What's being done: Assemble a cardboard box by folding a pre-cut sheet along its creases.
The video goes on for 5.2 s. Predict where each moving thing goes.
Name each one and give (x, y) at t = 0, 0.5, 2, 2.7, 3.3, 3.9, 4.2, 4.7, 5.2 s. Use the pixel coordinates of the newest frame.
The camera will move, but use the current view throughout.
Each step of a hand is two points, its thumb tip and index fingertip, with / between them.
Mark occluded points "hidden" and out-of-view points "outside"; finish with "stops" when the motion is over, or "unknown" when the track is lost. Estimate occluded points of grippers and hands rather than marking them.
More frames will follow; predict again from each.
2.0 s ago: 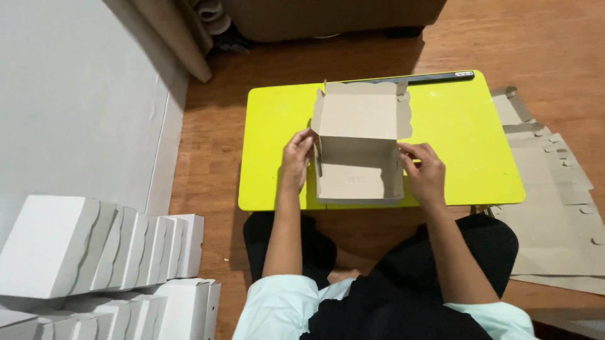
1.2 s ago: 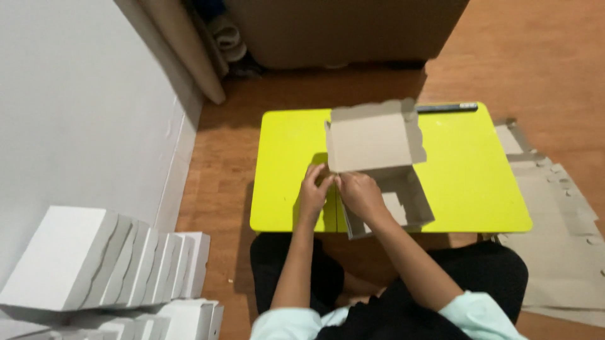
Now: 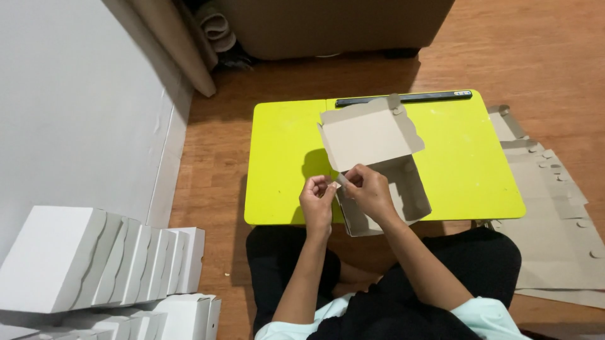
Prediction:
left hand: (336, 185)/(330, 176) (339, 186)/(332, 176) (344, 186)/(338, 176) (342, 188)/(336, 177) (345, 188)/(338, 176) (344, 187)/(338, 176) (343, 187)/(337, 175) (337, 182)/(332, 174) (337, 184)/(337, 167)

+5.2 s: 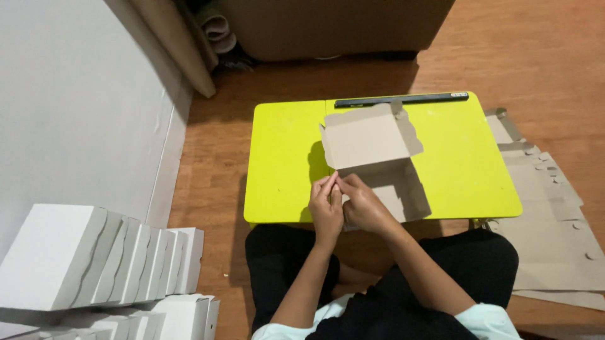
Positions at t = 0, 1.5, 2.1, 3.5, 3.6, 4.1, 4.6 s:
cardboard box with scalloped lid: (374, 165) (368, 178) (366, 179) (368, 185) (368, 184) (369, 181) (367, 174)
left hand: (335, 187)/(336, 170) (319, 137)/(327, 127) (314, 145)/(321, 138) (316, 127)/(303, 102) (324, 113)/(314, 82) (417, 102)/(401, 117) (404, 117)/(402, 117)
right hand: (346, 203)/(331, 184) (415, 134)/(402, 128) (405, 141)/(409, 123) (411, 143)/(409, 125) (411, 143)/(409, 126) (409, 140)/(409, 122) (413, 134)/(411, 118)

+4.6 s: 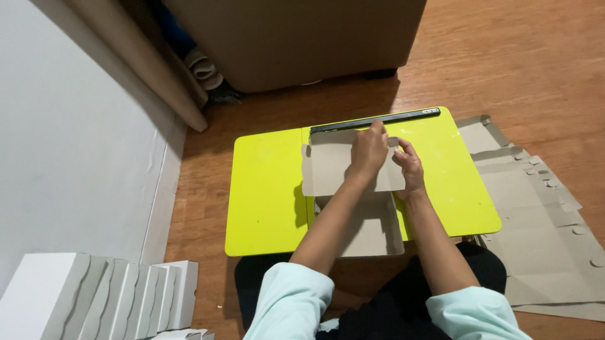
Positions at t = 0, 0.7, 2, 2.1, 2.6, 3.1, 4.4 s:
cardboard box with scalloped lid: (354, 194) (350, 200) (340, 188) (341, 187) (340, 182) (340, 181) (337, 176)
left hand: (384, 135)/(383, 136) (385, 150)/(387, 142) (382, 166)/(381, 160) (383, 167)/(381, 160) (382, 168)/(379, 163) stops
right hand: (394, 152)/(391, 136) (398, 152)/(393, 153) (396, 165)/(392, 161) (397, 164)/(392, 163) (394, 168)/(389, 163) (394, 168)/(388, 162) (387, 168)/(385, 161)

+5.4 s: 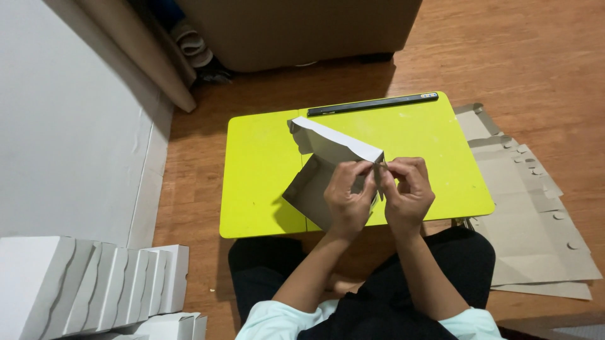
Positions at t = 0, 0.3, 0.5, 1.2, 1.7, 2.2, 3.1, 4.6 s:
cardboard box with scalloped lid: (334, 174) (334, 173) (334, 174) (324, 181) (321, 181) (338, 184) (369, 178) (395, 183)
left hand: (376, 169)/(373, 164) (373, 169)/(373, 163) (376, 169)/(374, 163) (373, 171)/(370, 164) (358, 185)/(364, 157) (364, 194)/(379, 171) (331, 160)/(320, 140) (352, 178)/(350, 169)
right hand: (383, 168)/(384, 163) (379, 169)/(380, 165) (381, 169)/(381, 165) (378, 169)/(380, 165) (370, 177)/(367, 161) (390, 163)/(399, 157) (417, 138)/(422, 130) (355, 177)/(359, 176)

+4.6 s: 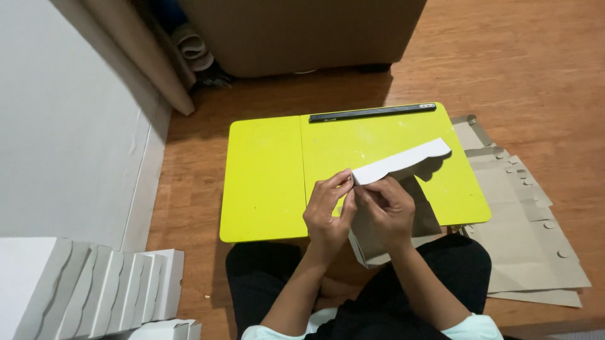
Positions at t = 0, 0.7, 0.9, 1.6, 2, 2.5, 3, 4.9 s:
cardboard box with scalloped lid: (397, 196) (388, 191) (386, 187) (390, 186) (390, 189) (391, 189) (392, 186) (372, 192)
left hand: (355, 191)/(354, 182) (351, 188)/(346, 188) (348, 186)/(345, 187) (350, 186)/(346, 186) (350, 188)/(347, 187) (351, 188)/(348, 187) (350, 186)/(348, 186) (322, 171)/(319, 167)

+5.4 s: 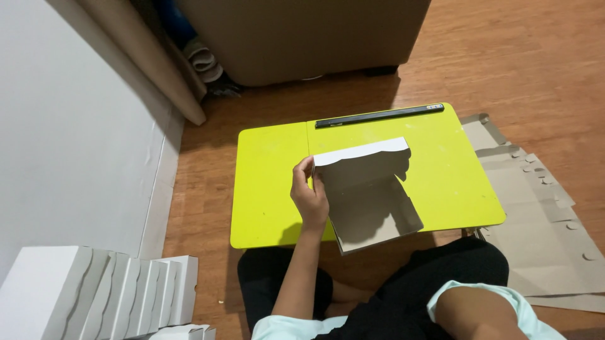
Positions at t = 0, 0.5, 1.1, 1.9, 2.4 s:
cardboard box with scalloped lid: (366, 191) (364, 190) (374, 185) (366, 172) (361, 171)
left hand: (316, 170)/(310, 158) (320, 169)/(315, 165) (327, 173)/(326, 170) (324, 165)/(309, 147) (310, 147)/(314, 145)

